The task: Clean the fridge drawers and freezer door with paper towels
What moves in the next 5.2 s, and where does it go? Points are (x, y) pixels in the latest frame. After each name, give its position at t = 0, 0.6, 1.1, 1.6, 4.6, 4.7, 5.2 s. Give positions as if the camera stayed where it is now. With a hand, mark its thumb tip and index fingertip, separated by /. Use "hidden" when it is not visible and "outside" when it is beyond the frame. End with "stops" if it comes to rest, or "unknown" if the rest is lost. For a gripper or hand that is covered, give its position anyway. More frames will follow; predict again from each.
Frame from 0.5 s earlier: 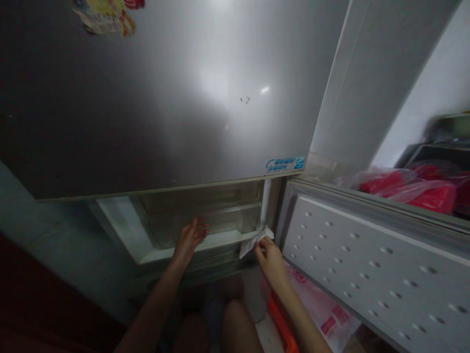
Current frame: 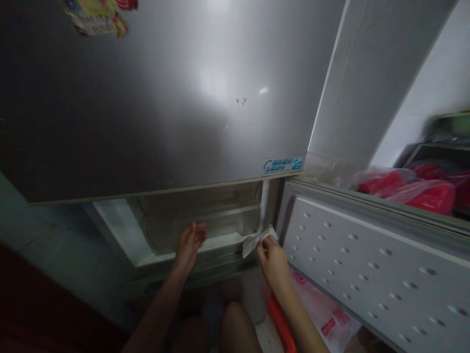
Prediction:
white paper towel: (258, 240) (259, 211) (253, 213) (254, 213) (242, 213) (225, 215) (253, 211)
left hand: (196, 224)/(203, 226) (191, 227)/(202, 228) (183, 273)/(193, 271) (184, 286)/(193, 284) unknown
right hand: (260, 242)/(256, 247) (250, 218)/(249, 218) (234, 226)/(242, 208) (242, 228)/(241, 208) (234, 229)/(224, 211) (219, 234)/(208, 216) (247, 226)/(238, 209)

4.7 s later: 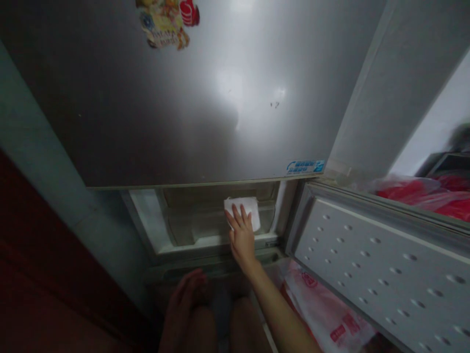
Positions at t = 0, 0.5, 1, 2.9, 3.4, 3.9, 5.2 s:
white paper towel: (242, 212) (269, 210) (240, 212) (216, 219) (246, 219) (191, 221) (228, 224)
left hand: (195, 280)/(199, 274) (186, 240)/(186, 232) (214, 234)/(212, 224) (197, 248)/(208, 236) (196, 250)/(203, 233) stops
right hand: (236, 229)/(226, 212) (262, 225)/(254, 207) (232, 229)/(222, 213) (213, 245)/(198, 231) (238, 237)/(229, 217) (187, 254)/(173, 242) (225, 251)/(212, 237)

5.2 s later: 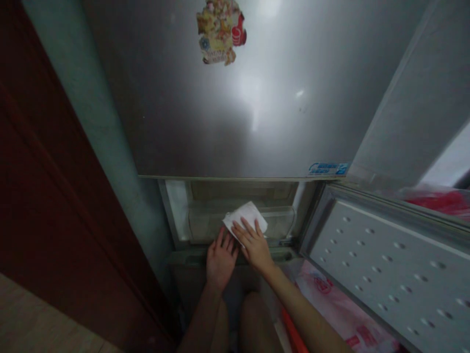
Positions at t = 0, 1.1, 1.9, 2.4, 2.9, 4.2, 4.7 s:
white paper towel: (246, 219) (208, 219) (210, 233) (207, 227) (208, 239) (209, 237) (221, 232)
left hand: (217, 240)/(223, 228) (176, 264)/(178, 254) (183, 225)/(186, 217) (187, 212)/(191, 208) stops
right hand: (242, 243)/(231, 228) (201, 246)/(191, 230) (205, 254)/(197, 248) (205, 247)/(199, 241) (205, 259)/(201, 254) (211, 256)/(204, 253) (227, 248)/(217, 244)

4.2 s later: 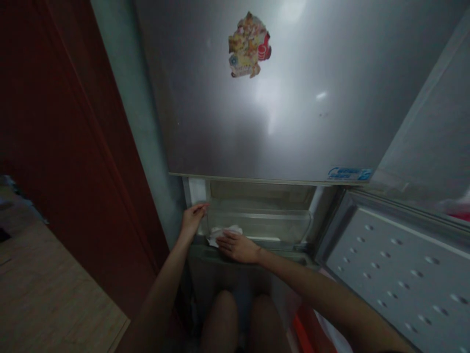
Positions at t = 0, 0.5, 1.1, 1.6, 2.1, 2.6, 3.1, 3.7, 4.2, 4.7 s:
white paper towel: (224, 234) (236, 231) (248, 222) (267, 223) (256, 225) (253, 229) (249, 229) (270, 229) (239, 226) (273, 232)
left hand: (207, 207)/(209, 205) (207, 207)/(209, 205) (207, 207)/(208, 205) (213, 207)/(219, 204) (228, 209)/(231, 208) (228, 209)/(231, 208) (227, 209)/(231, 209) (228, 208)/(230, 209) (229, 214)/(232, 207) (233, 217)/(236, 208)
right hand: (225, 252)/(219, 248) (241, 246)/(232, 241) (247, 237)/(238, 230) (267, 240)/(258, 229) (245, 239)/(248, 224) (251, 244)/(243, 232) (242, 246)/(237, 229) (274, 246)/(267, 230) (235, 241)/(228, 226) (278, 250)/(269, 233)

